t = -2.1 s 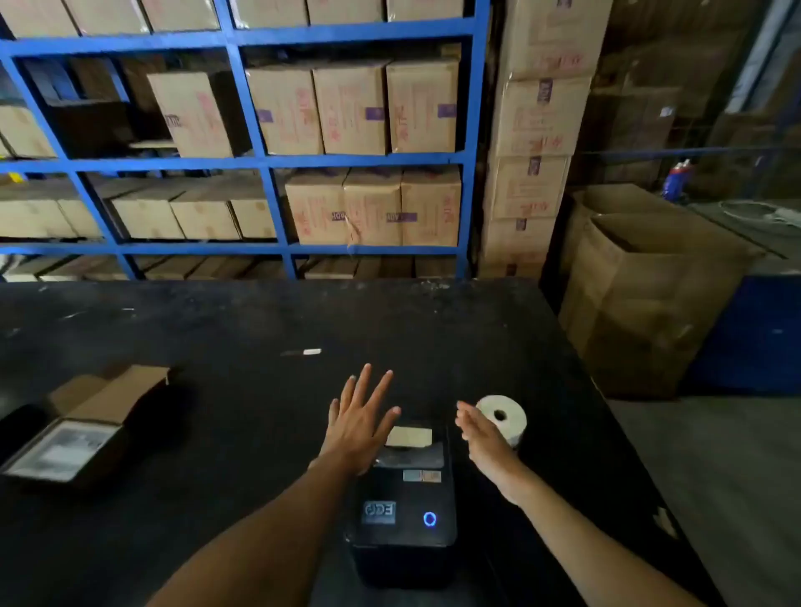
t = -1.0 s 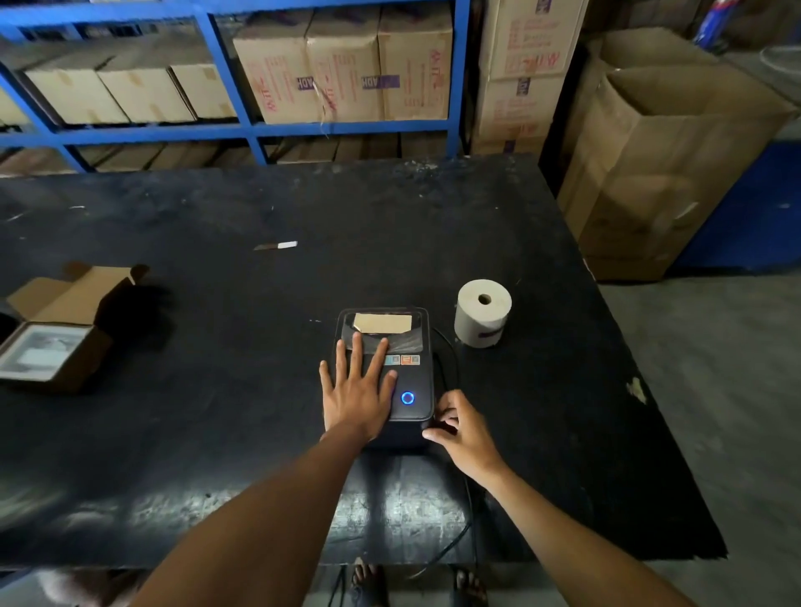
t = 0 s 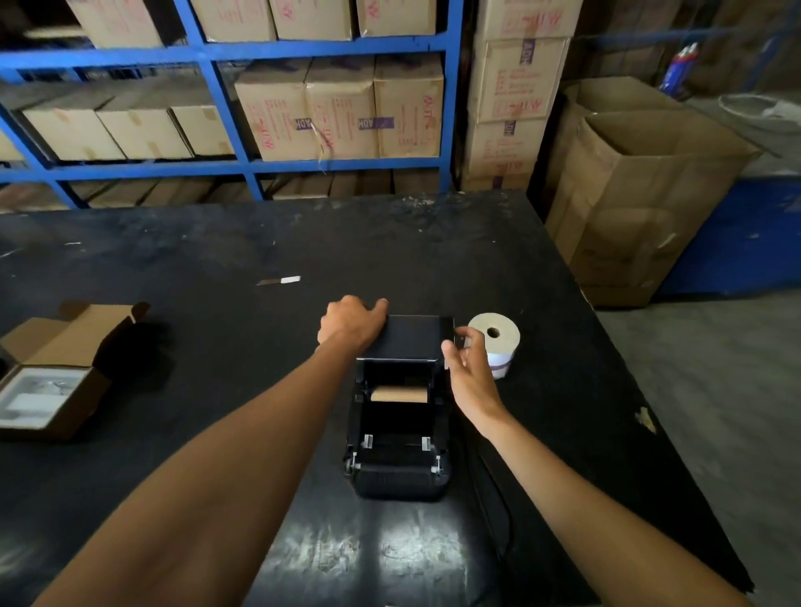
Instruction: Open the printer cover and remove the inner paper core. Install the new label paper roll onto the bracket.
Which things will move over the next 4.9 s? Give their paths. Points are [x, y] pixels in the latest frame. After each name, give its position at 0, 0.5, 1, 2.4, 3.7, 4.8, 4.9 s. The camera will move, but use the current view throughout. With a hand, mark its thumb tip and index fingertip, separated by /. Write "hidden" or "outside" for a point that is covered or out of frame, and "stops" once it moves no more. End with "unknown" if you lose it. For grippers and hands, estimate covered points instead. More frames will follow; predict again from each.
black label printer's hinged cover: [403, 340] [401, 312] [396, 303] stops
brown cardboard core: [399, 394] [399, 394] [399, 394] [591, 421] [534, 427] stops
flat black spindle end guide: hidden hidden hidden [624, 424] [601, 401] [575, 425] [571, 428]
left hand: [383, 301]/[369, 314] [381, 275]/[358, 280] [354, 368]/[361, 359] [538, 416]/[516, 426] [521, 417]/[520, 423] [556, 424]/[536, 431] [546, 418]/[530, 431]
right hand: [444, 344]/[451, 333] [446, 298]/[448, 299] [445, 376]/[444, 360] [627, 410]/[613, 423] [607, 395]/[593, 398] [583, 420]/[585, 429] [575, 423]/[576, 417]

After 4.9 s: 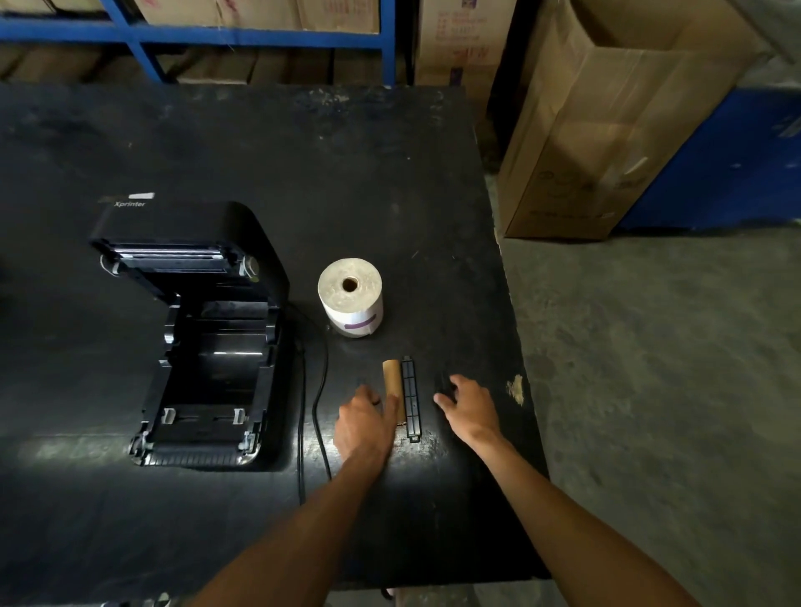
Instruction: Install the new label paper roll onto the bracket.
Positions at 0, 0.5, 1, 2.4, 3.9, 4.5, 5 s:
white label paper roll: [352, 297] [352, 297] [354, 295] [360, 327] [314, 400] [319, 391] [320, 385]
flat black spindle end guide: [444, 392] [436, 409] [427, 417] [427, 417] [427, 417] [427, 417] hidden
purple tape strip: [359, 323] [359, 323] hidden [357, 342] [289, 441] [293, 429] [349, 508]
left hand: [395, 391]/[377, 403] [388, 393]/[372, 400] [363, 310]/[347, 297] [331, 300]/[339, 344] [269, 378]/[289, 410] [275, 365]/[293, 401] [276, 363]/[290, 392]
right hand: [435, 394]/[443, 384] [428, 402]/[442, 377] [400, 343]/[402, 325] [353, 342]/[356, 310] [299, 414]/[302, 411] [303, 404]/[310, 393] [358, 478]/[358, 480]

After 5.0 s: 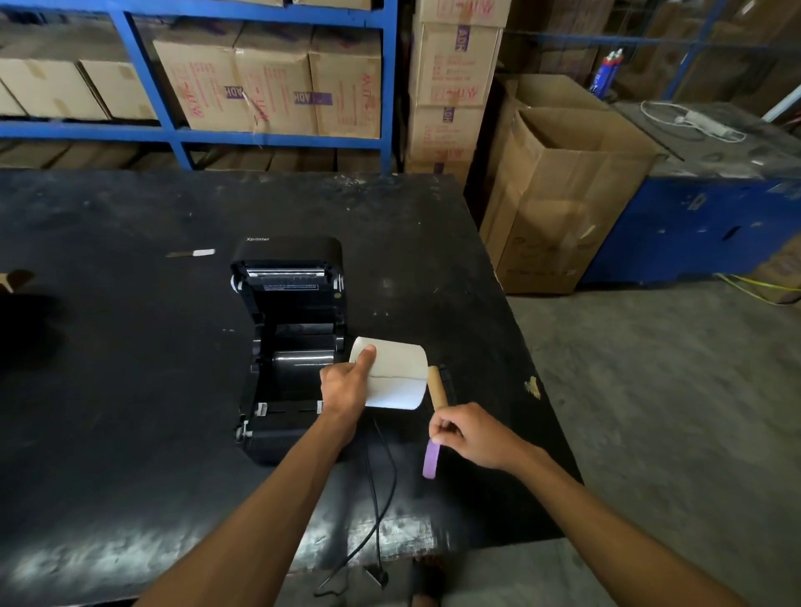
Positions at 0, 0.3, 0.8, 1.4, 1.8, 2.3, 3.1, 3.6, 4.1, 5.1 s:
white label paper roll: [390, 374] [392, 388] [392, 392] [400, 372] [404, 370] [404, 367] [401, 346] [414, 342] [425, 342] [419, 341]
black plastic roll spindle: [449, 386] [449, 386] [449, 386] [449, 386] [453, 396] [470, 382] [470, 338] [460, 337] [466, 341] [457, 337]
purple tape strip: [431, 459] [417, 479] stops
left hand: [372, 345]/[376, 373] [371, 359]/[374, 392] [369, 366]/[377, 393] [376, 350]/[388, 371] [379, 349]/[388, 369] [380, 348]/[389, 365] [369, 337]/[379, 341] [383, 329]/[393, 333] [399, 327]/[394, 333] [388, 329]/[396, 333]
right hand: [434, 437]/[434, 439] [428, 457]/[420, 462] [412, 465]/[416, 469] [449, 412]/[449, 394] [451, 425]/[462, 408] [474, 397]/[482, 387] [500, 351]/[500, 336] [470, 341]/[468, 323] [471, 337]/[468, 326] [473, 348]/[464, 329]

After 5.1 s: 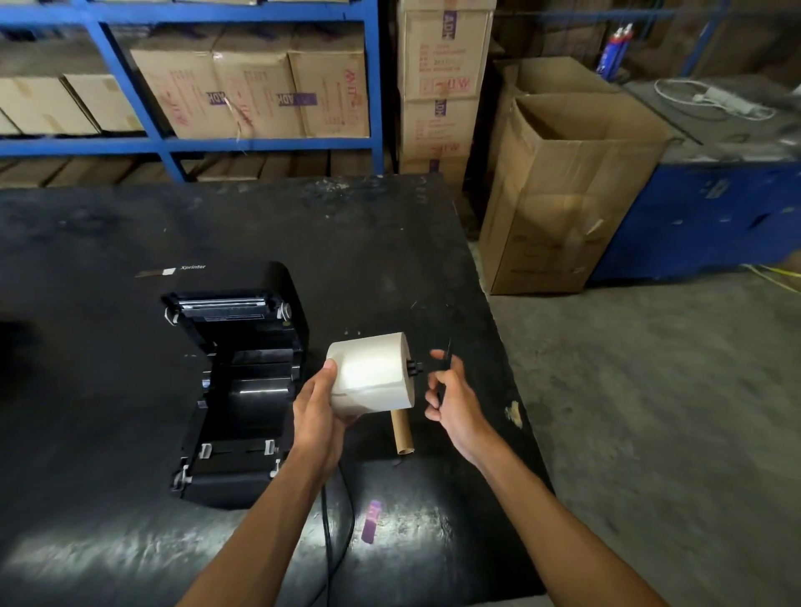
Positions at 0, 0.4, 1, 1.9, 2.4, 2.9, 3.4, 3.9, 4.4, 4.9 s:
white label paper roll: [370, 374] [372, 371] [370, 369] [408, 360] [436, 363] [450, 373] [453, 378] [433, 381] [417, 369] [400, 365]
black plastic roll spindle: [414, 368] [418, 364] [411, 360] hidden hidden [415, 361] [417, 368] [398, 372] [378, 363] [360, 366]
flat black spindle end guide: hidden hidden hidden hidden hidden hidden hidden [378, 372] [366, 362] [352, 367]
flat black spindle end guide: [446, 370] [437, 363] [417, 356] hidden hidden hidden hidden hidden hidden hidden
left hand: [332, 363]/[347, 365] [333, 360]/[346, 361] [329, 361]/[345, 359] [377, 350]/[366, 337] [411, 352]/[399, 339] [380, 404]/[377, 412] [373, 434]/[369, 445] [373, 374]/[367, 363] [360, 367]/[362, 349] [347, 367]/[349, 351]
right hand: [434, 379]/[426, 357] [429, 380]/[417, 356] [408, 372]/[410, 348] [445, 324]/[416, 335] [460, 339]/[450, 344] [486, 353]/[468, 360] [488, 358]/[468, 362] [466, 358]/[446, 363] [448, 346]/[431, 349] [427, 341]/[412, 339]

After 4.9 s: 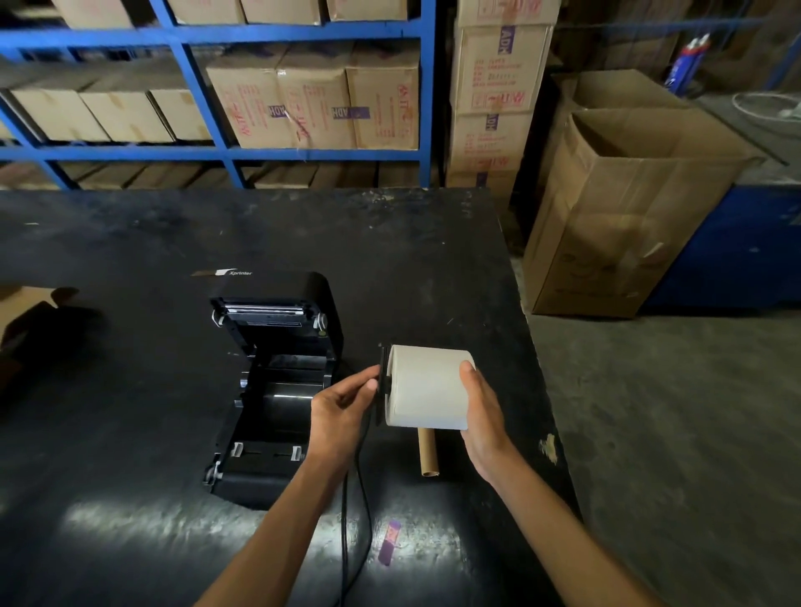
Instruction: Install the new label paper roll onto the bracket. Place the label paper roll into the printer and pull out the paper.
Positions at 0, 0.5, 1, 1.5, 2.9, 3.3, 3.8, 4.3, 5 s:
white label paper roll: [429, 387] [408, 382] [329, 395] [251, 398] [274, 398] [272, 398] [271, 398] [270, 402] [275, 403]
flat black spindle end guide: hidden hidden [370, 378] [290, 385] hidden hidden hidden hidden hidden
left hand: [375, 384]/[379, 367] [346, 381]/[367, 363] [299, 386]/[317, 383] [222, 400]/[239, 389] [244, 410]/[238, 383] [244, 415]/[241, 386] [247, 414]/[243, 388] [246, 417]/[244, 389] [242, 423]/[240, 394]
right hand: [458, 365]/[444, 361] [436, 360]/[427, 352] [346, 379]/[365, 369] [254, 406]/[282, 380] [285, 423]/[309, 384] [281, 426]/[306, 384] [276, 427]/[301, 385] [279, 437]/[299, 394] [283, 416]/[312, 386]

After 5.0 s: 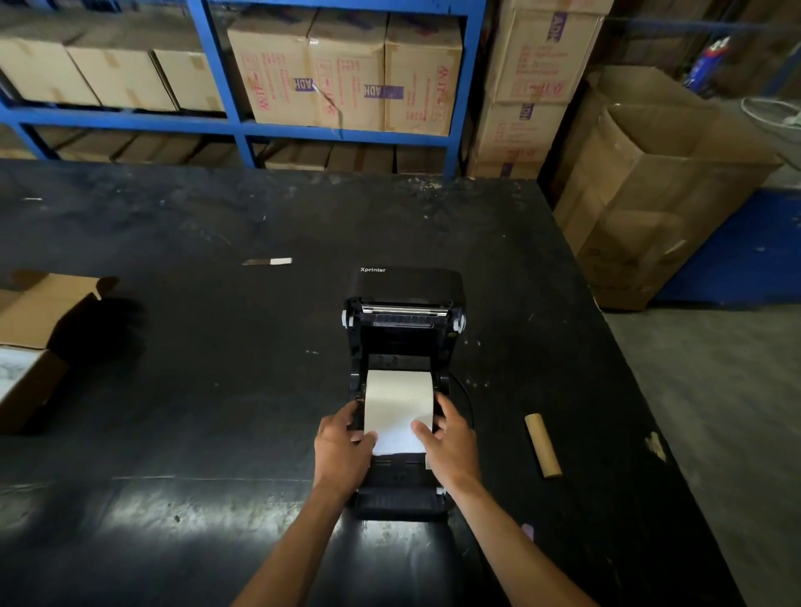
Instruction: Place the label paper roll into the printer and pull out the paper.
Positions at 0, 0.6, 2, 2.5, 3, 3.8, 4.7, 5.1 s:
left hand: [370, 431]/[357, 400] [364, 447]/[355, 396] [368, 440]/[361, 397] [369, 443]/[358, 388] [365, 444]/[346, 396] [403, 476]/[402, 460] [398, 491]/[395, 494] [397, 503]/[394, 503]
right hand: [413, 423]/[433, 390] [427, 440]/[444, 391] [433, 448]/[436, 423] [425, 452]/[438, 427] [421, 452]/[438, 428] [419, 457]/[435, 427] [432, 486]/[430, 464] [417, 492]/[421, 487]

